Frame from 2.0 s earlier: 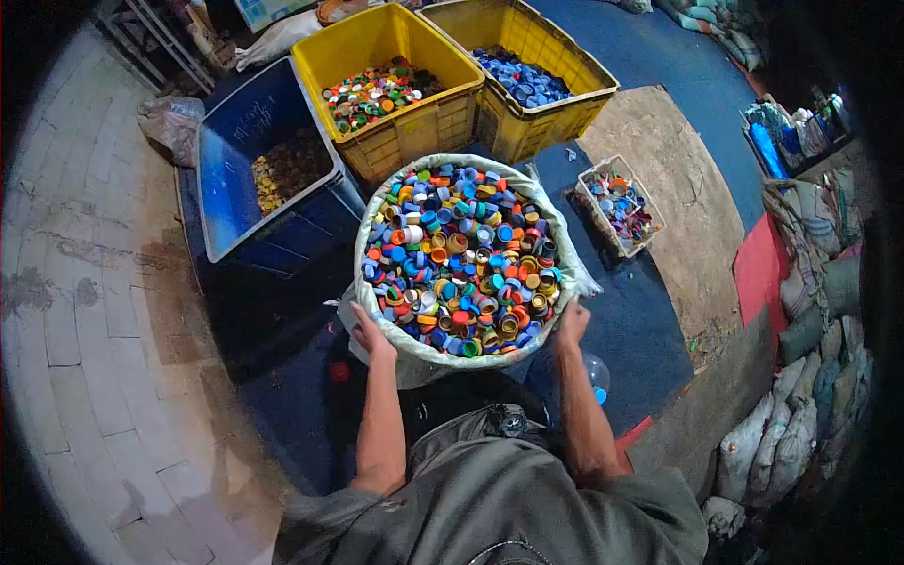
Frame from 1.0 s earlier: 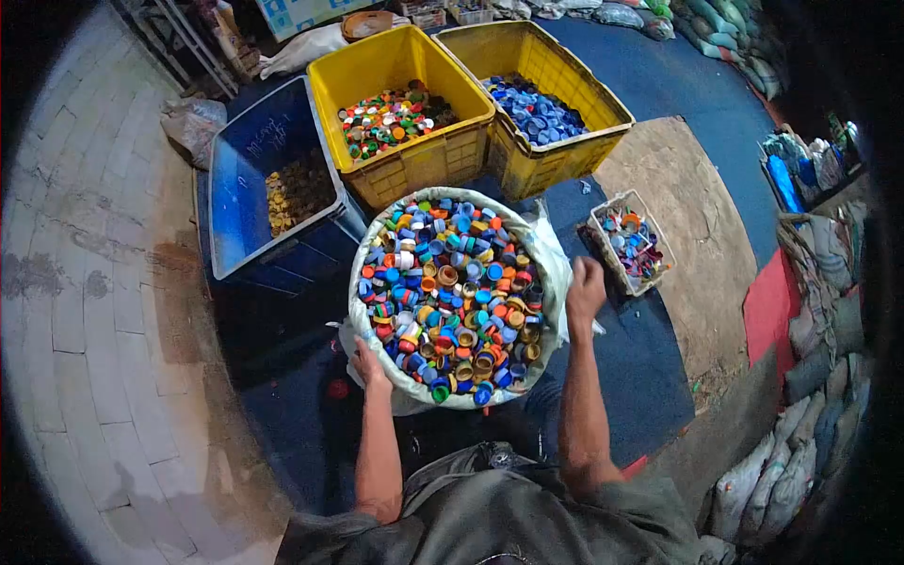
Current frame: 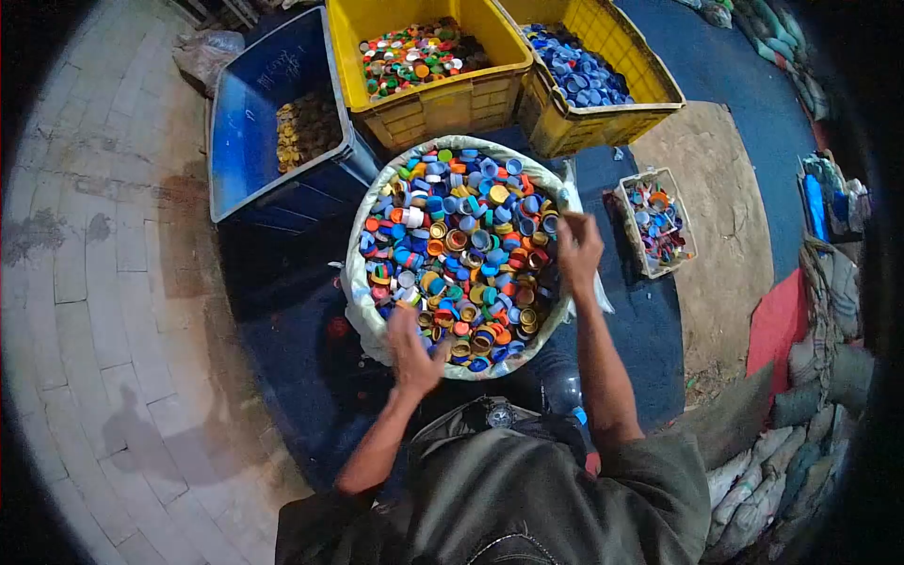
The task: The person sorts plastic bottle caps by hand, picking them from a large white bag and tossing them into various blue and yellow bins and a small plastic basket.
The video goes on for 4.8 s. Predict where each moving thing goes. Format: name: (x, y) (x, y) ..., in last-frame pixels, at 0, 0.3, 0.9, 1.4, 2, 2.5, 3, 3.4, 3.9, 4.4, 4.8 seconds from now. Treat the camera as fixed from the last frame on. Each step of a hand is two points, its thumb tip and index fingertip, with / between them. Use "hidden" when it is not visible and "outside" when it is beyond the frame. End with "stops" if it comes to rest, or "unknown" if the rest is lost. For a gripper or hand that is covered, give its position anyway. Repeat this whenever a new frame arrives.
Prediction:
left hand: (450, 342)/(412, 310) (479, 340)/(450, 291) (410, 197)/(392, 178) (429, 197)/(421, 190) (443, 285)/(432, 271) (430, 286)/(414, 266) (460, 283)/(453, 257) (435, 269)/(424, 251) (474, 308)/(464, 276) (457, 297)/(445, 272) (481, 304)/(470, 277)
right hand: (562, 222)/(568, 215) (533, 254)/(551, 237) (496, 215)/(507, 203) (476, 209)/(489, 188) (484, 305)/(487, 281) (509, 317)/(527, 293) (530, 342)/(539, 328) (529, 324)/(538, 307) (523, 327)/(531, 308) (525, 314)/(537, 296) (527, 303)/(536, 293)

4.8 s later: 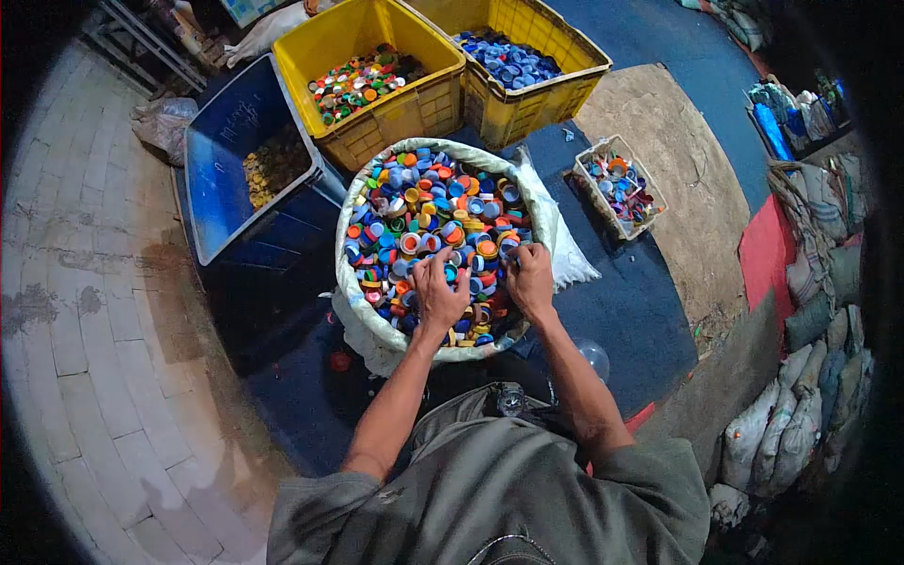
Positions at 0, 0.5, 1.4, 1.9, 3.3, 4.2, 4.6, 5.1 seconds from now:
handful of light blue bottle caps: (514, 256) (524, 280) (514, 292) (503, 281) (535, 302) (563, 171) hidden hidden
light blue bottle cap: hidden hidden hidden hidden (473, 288) (510, 158) hidden hidden
left hand: (466, 273)/(450, 250) (446, 248)/(429, 231) (452, 228)/(441, 215) (384, 244)/(397, 234) (483, 297)/(469, 267) (496, 134)/(506, 139) (436, 116)/(453, 126) (417, 289)/(418, 289)
right hand: (509, 264)/(515, 253) (528, 287)/(530, 278) (523, 283)/(512, 275) (491, 286)/(500, 260) (544, 287)/(529, 274) (586, 176)/(579, 171) (585, 155)/(582, 139) (528, 296)/(538, 281)

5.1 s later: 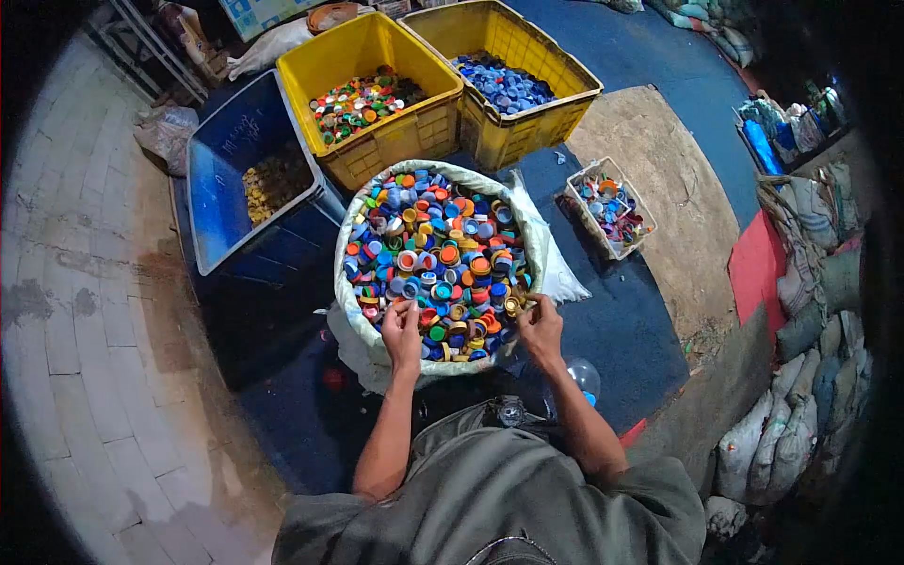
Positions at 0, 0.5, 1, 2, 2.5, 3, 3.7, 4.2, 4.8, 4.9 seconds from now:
left hand: (415, 304)/(415, 304) (449, 317)/(440, 315) (479, 303)/(458, 291) (461, 285)/(455, 277) (387, 317)/(399, 316) (416, 309)/(417, 310) (467, 289)/(448, 275) (465, 280)/(470, 277) (427, 259)/(423, 256) (415, 252)/(383, 245)
right hand: (521, 312)/(530, 298) (496, 301)/(519, 271) (505, 296)/(530, 273) (526, 304)/(520, 311) (465, 289)/(467, 249) (460, 284)/(463, 237) (466, 304)/(502, 256) (470, 301)/(485, 269) (484, 285)/(493, 269) (499, 280)/(501, 271)

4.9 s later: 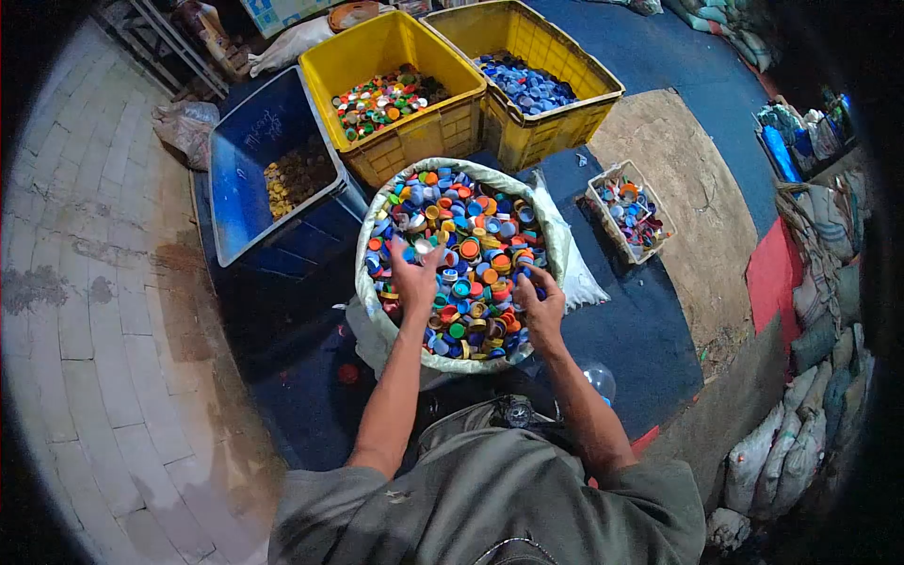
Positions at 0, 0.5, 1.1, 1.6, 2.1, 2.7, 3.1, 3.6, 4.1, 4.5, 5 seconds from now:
handful of dark blue bottle caps: (527, 275) (543, 314) (531, 315) hidden hidden (437, 291) (514, 285) hidden hidden hidden hidden
pair of dark blue bottle caps: hidden hidden (449, 264) (359, 342) (356, 360) (390, 322) (463, 282) hidden hidden hidden hidden
left hand: (437, 248)/(406, 241) (469, 273)/(447, 251) (462, 261)/(442, 250) (339, 329)/(358, 321) (332, 348)/(353, 340) (366, 307)/(389, 299) (437, 261)/(468, 261) (458, 64)/(484, 97) (449, 269)/(440, 262) (471, 265)/(456, 231) (479, 252)/(465, 235)
right hand: (521, 279)/(523, 270) (542, 293)/(538, 287) (535, 297)/(523, 289) (389, 290)/(395, 274) (371, 279)/(372, 269) (433, 269)/(426, 270) (527, 274)/(510, 265) (590, 125)/(595, 129) (560, 287)/(564, 280) (536, 312)/(541, 304) (528, 311)/(536, 300)

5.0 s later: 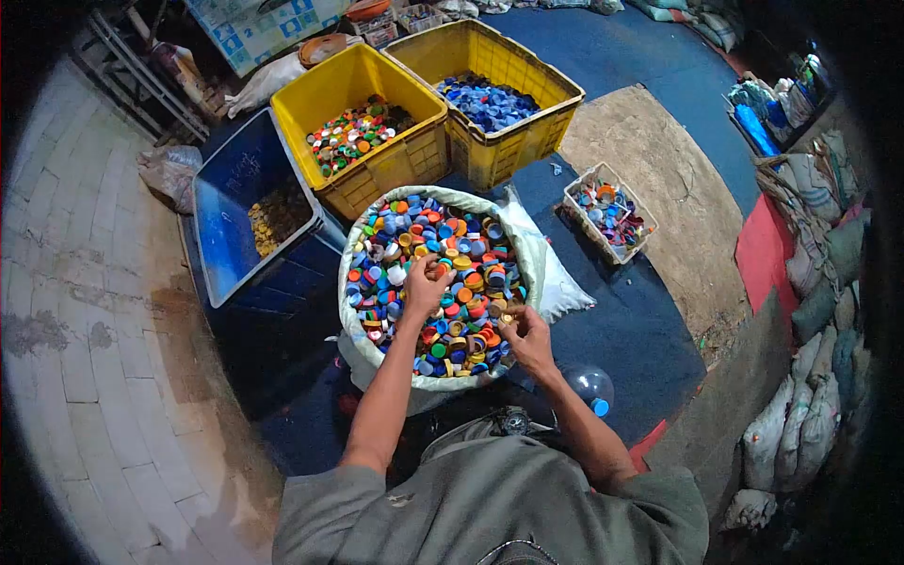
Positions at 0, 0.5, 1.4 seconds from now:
orange bottle cap: (439, 271) (432, 291) (418, 330)
gold bottle cap: (507, 322) (449, 301) (437, 270)
left hand: (450, 273)/(436, 258) (439, 301)/(448, 298) (399, 311)/(418, 309)
right hand: (501, 324)/(508, 313) (449, 318)/(451, 287) (463, 301)/(458, 277)

